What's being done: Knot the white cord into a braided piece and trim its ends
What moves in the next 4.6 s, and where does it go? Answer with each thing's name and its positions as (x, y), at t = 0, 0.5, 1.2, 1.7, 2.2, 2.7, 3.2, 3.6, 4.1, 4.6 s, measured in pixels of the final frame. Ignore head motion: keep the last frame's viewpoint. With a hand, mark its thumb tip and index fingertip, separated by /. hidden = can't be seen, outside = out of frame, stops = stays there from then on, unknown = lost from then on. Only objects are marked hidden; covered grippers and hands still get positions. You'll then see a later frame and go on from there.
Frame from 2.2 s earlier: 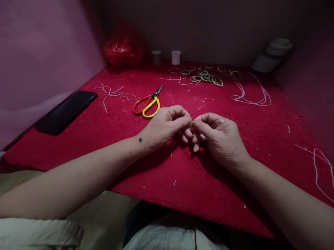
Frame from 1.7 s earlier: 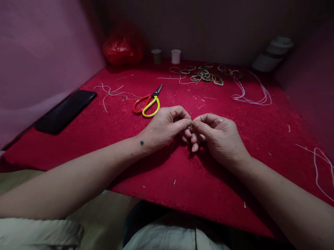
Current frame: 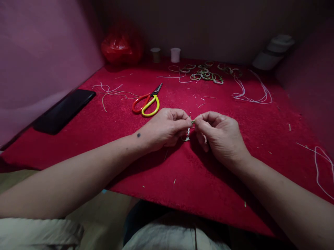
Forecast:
braided white and green cord piece: (188, 131) (188, 131) (189, 128) stops
left hand: (194, 124)/(191, 127) (194, 122)/(189, 125) (190, 125)/(189, 131) (192, 122)/(189, 129) (190, 121)/(187, 129) (190, 123)/(188, 130) (189, 123)/(189, 130) (188, 128)/(191, 133) (190, 128)/(191, 133) (190, 129)/(194, 134)

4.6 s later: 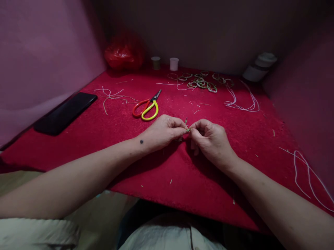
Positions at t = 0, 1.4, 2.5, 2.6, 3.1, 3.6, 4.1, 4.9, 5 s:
braided white and green cord piece: (186, 131) (185, 134) (185, 131) (185, 131) (185, 134) (184, 135) (180, 131) stops
left hand: (186, 133)/(189, 138) (186, 133)/(187, 136) (187, 132)/(185, 137) (188, 133)/(185, 137) (187, 132)/(185, 135) (189, 126)/(189, 128) (178, 119)/(177, 120) (178, 127)/(177, 130) (178, 124)/(176, 128)
right hand: (190, 130)/(190, 133) (191, 131)/(188, 134) (191, 131)/(187, 133) (191, 132)/(188, 134) (191, 131)/(189, 134) (193, 126)/(190, 129) (192, 126)/(188, 125) (191, 129)/(185, 127) (191, 129)/(186, 128)

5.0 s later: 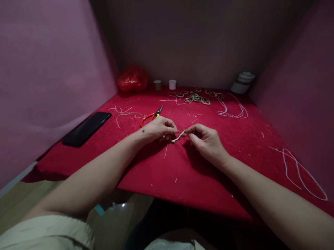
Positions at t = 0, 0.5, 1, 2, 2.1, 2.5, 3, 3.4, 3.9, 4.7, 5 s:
braided white and green cord piece: (180, 136) (183, 136) (183, 135) (180, 135) (181, 135) (183, 133) (186, 140) (188, 136) (194, 135) (185, 139) (184, 142)
left hand: (179, 132)/(177, 135) (182, 132)/(183, 131) (185, 131)/(184, 131) (178, 121)/(177, 119) (177, 120)/(175, 117) (172, 112)/(175, 114) (176, 121)/(174, 115) (187, 131)/(190, 128) (194, 139)/(194, 145) (190, 129)/(189, 127) (189, 129)/(186, 131)
right hand: (190, 135)/(186, 134) (183, 134)/(187, 128) (180, 136)/(188, 131) (179, 135)/(179, 140) (180, 136)/(181, 141) (184, 134)/(185, 137) (182, 130)/(180, 135) (187, 125)/(184, 124) (191, 123)/(188, 127) (188, 131)/(190, 137) (184, 136)/(185, 142)

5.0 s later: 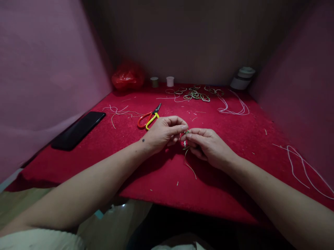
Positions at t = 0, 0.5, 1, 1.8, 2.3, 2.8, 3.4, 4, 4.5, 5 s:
braided white and green cord piece: (185, 142) (185, 142) (186, 139) (192, 133) (185, 131) (189, 134) stops
left hand: (190, 128)/(187, 130) (188, 130)/(184, 131) (189, 126)/(181, 129) (191, 138)/(188, 141) (186, 130)/(184, 130) (189, 136)/(188, 137) (188, 135)/(188, 136) (189, 135)/(188, 138) (185, 141)/(184, 144) (184, 140)/(181, 142)
right hand: (185, 136)/(186, 142) (185, 137)/(184, 140) (187, 134)/(189, 136) (197, 124)/(192, 122) (200, 128)/(196, 129) (191, 133)/(188, 135) (187, 132)/(188, 136) (190, 130)/(190, 132) (189, 131)/(193, 138) (188, 134)/(192, 139)

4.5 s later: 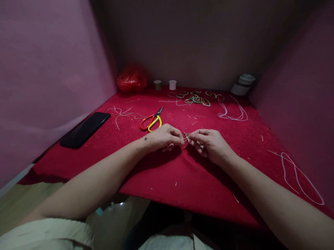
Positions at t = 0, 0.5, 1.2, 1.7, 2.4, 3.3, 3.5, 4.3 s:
braided white and green cord piece: (187, 138) (187, 139) (189, 139) (192, 138) stops
scissors with red and yellow handles: (154, 119) (154, 119) (154, 119) (154, 119) (180, 135) (175, 137) stops
left hand: (185, 144)/(183, 147) (183, 144)/(180, 145) (180, 145)/(176, 145) (152, 124)/(150, 124) (174, 140)/(171, 140) (172, 142)/(166, 141) stops
right hand: (189, 135)/(192, 142) (187, 138)/(191, 142) (192, 135)/(194, 137) (197, 130)/(198, 129) (199, 127)/(201, 127) (199, 128)/(201, 127) (198, 128)/(200, 127) (197, 130)/(200, 129)

